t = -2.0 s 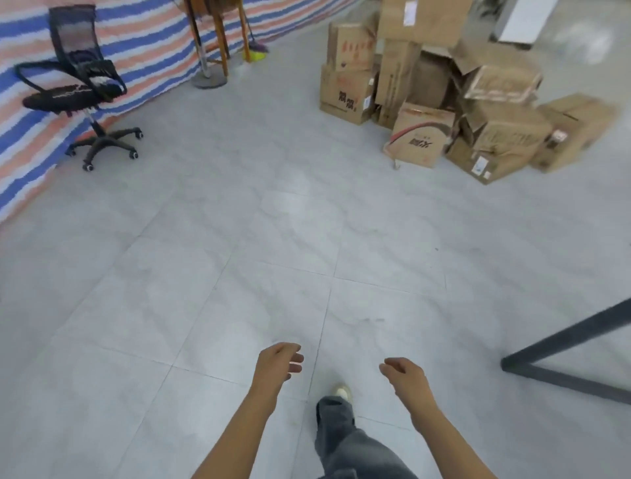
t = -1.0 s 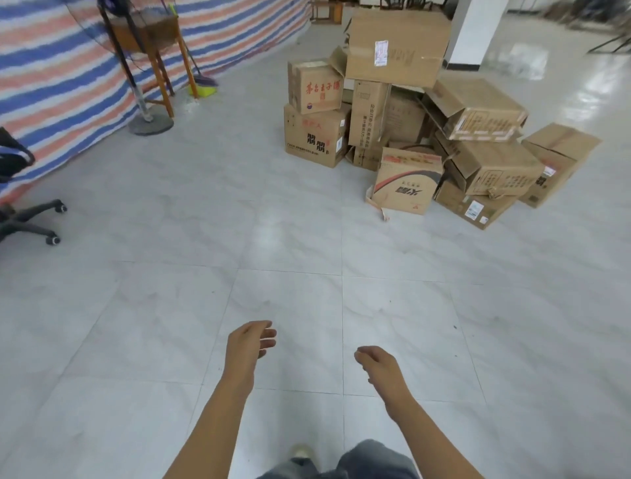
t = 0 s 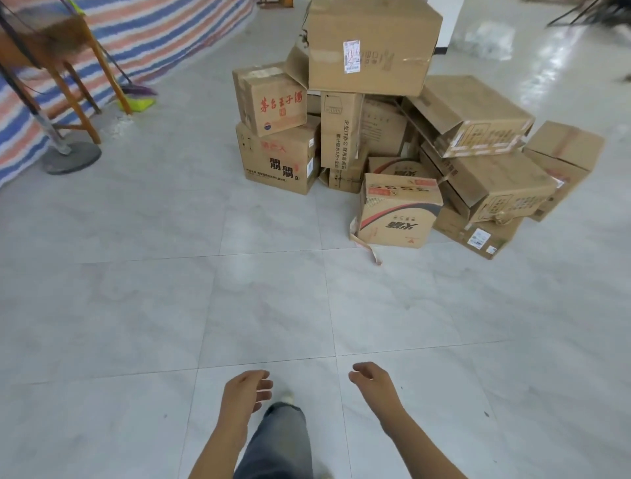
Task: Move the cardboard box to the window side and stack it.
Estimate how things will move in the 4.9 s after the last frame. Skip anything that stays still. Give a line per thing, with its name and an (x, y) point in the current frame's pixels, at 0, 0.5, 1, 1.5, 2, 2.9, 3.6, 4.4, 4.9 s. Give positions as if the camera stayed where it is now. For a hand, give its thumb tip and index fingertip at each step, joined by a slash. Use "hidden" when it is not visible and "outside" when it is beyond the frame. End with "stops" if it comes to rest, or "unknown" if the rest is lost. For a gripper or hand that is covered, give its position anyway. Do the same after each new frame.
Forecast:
flat cardboard box with white tape: (471, 116) (471, 116) (471, 116) (471, 116) (471, 116) (471, 116) (465, 111) (491, 100) (508, 94)
left hand: (263, 376)/(271, 377) (331, 223)/(336, 224) (443, 189)/(446, 192) (459, 156)/(464, 157) (476, 128)/(481, 127) (449, 127)/(454, 125) (443, 127)/(443, 129) (508, 89)/(507, 88) (542, 37)/(541, 35)
right hand: (351, 373)/(350, 365) (389, 258)/(391, 256) (490, 212)/(489, 214) (509, 181)/(508, 186) (515, 143)/(512, 146) (476, 112)/(470, 110) (469, 134)/(460, 126) (519, 103)/(518, 91) (558, 44)/(555, 40)

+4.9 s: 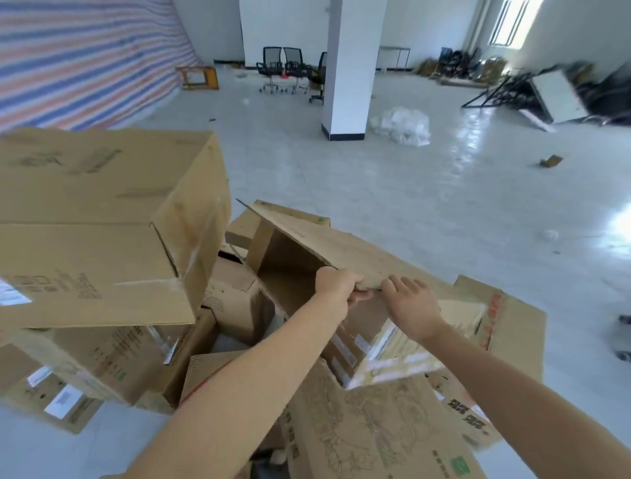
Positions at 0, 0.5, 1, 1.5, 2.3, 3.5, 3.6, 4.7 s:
flat cardboard box with white tape: (365, 301) (359, 310) (384, 324) (381, 316) (363, 334) outside outside hidden
left hand: (360, 282)/(358, 279) (351, 295)/(318, 276) (361, 327)/(363, 293) (350, 320)/(350, 293) (365, 329)/(361, 327) outside unknown
right hand: (402, 295)/(391, 291) (420, 346)/(423, 330) (441, 321)/(454, 303) (444, 302)/(441, 293) (486, 342)/(487, 336) outside outside unknown

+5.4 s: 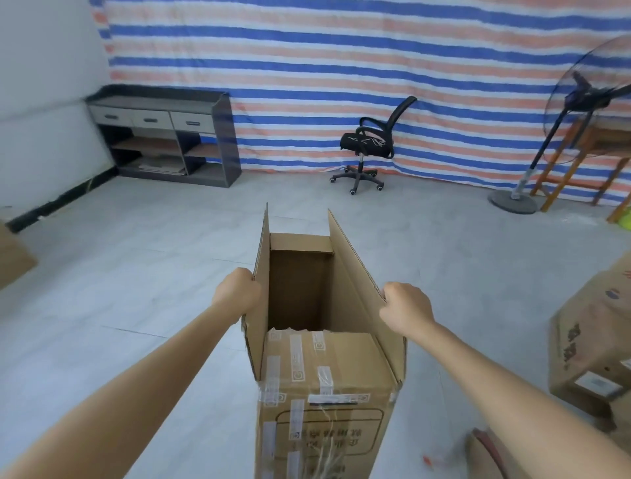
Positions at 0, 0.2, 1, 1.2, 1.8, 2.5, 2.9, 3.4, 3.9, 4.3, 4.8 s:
flat cardboard box with white tape: (320, 341) (326, 302) (221, 205) (205, 191) (179, 144) (90, 127) (51, 109) outside outside outside outside
left hand: (241, 291)/(245, 293) (244, 275)/(248, 270) (158, 208)/(162, 204) (146, 192)/(152, 189) (126, 147)/(131, 139) (32, 132)/(33, 124) outside outside outside outside outside
right hand: (404, 311)/(394, 302) (388, 262)/(385, 256) (254, 174)/(252, 169) (236, 165)/(236, 160) (196, 127)/(197, 122) (98, 103)/(99, 100) (57, 85)/(55, 83) outside outside outside outside

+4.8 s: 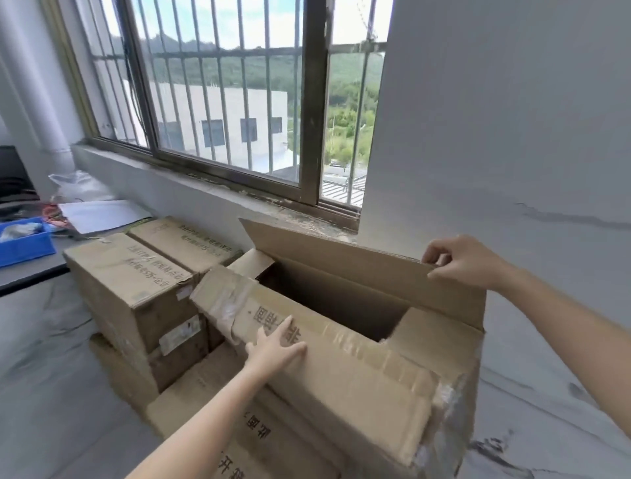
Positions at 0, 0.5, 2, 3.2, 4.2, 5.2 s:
flat cardboard box with white tape: (345, 346) (376, 365) (284, 302) (282, 294) stops
left hand: (305, 338)/(290, 311) (355, 360)/(341, 322) (258, 288)/(258, 277) (257, 277)/(258, 275) (327, 371)/(338, 366) outside
right hand: (432, 277)/(426, 271) (489, 344)/(481, 335) (352, 306)/(364, 298) (376, 313)/(401, 321) (438, 447)/(437, 443) outside

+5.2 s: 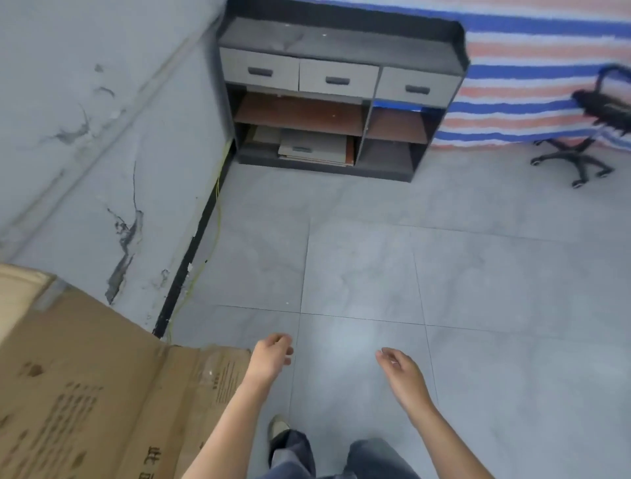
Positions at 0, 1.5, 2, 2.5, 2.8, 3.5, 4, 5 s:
left hand: (287, 337)/(292, 340) outside outside outside outside outside outside outside
right hand: (375, 353)/(376, 350) outside outside outside outside outside outside unknown

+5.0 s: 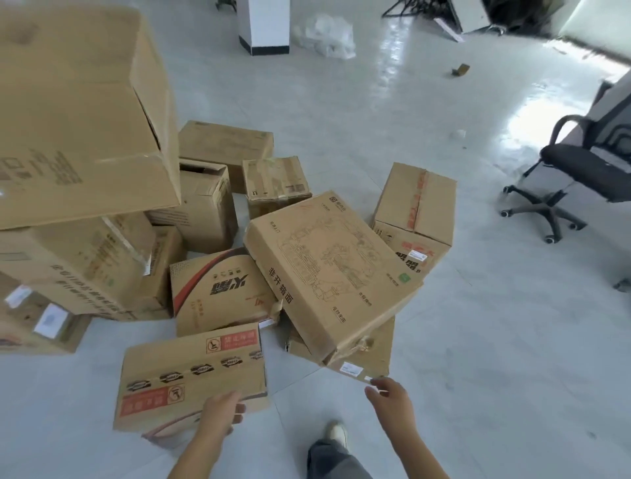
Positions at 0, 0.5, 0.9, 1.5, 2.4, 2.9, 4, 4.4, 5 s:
flat cardboard box with loose brown tape: (332, 272) (332, 272) (332, 272) (330, 266) (345, 234) (366, 263) (366, 271) (365, 268) (361, 277)
left hand: (240, 396)/(245, 404) (288, 339)/(292, 340) (291, 314)/(291, 319) (292, 315)/(296, 319) (350, 203)/(351, 201) (395, 221)/(388, 230) (346, 250)/(344, 237) (344, 252)/(343, 232) (346, 287)/(342, 266)
right hand: (369, 390)/(369, 381) (357, 324)/(357, 320) (342, 315)/(340, 300) (343, 310)/(342, 298) (397, 223)/(395, 215) (446, 247)/(445, 247) (407, 271)/(407, 247) (422, 232)/(426, 221) (415, 298)/(420, 272)

